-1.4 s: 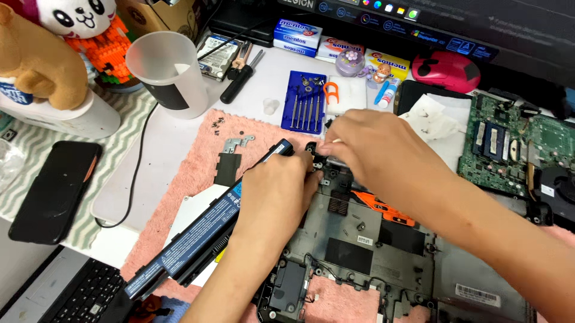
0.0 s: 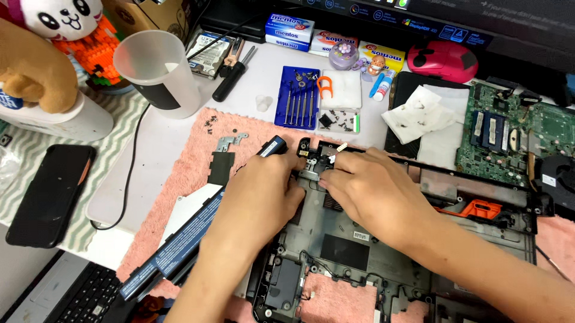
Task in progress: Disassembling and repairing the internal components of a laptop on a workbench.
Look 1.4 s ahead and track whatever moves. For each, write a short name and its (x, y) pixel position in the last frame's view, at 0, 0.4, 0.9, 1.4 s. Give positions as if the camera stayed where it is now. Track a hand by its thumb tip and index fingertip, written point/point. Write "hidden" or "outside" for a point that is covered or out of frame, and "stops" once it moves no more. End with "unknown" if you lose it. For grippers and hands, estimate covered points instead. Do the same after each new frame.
right hand: (323, 183)/(336, 187) (325, 182)/(326, 182) (325, 182)/(324, 184) (328, 194)/(325, 189)

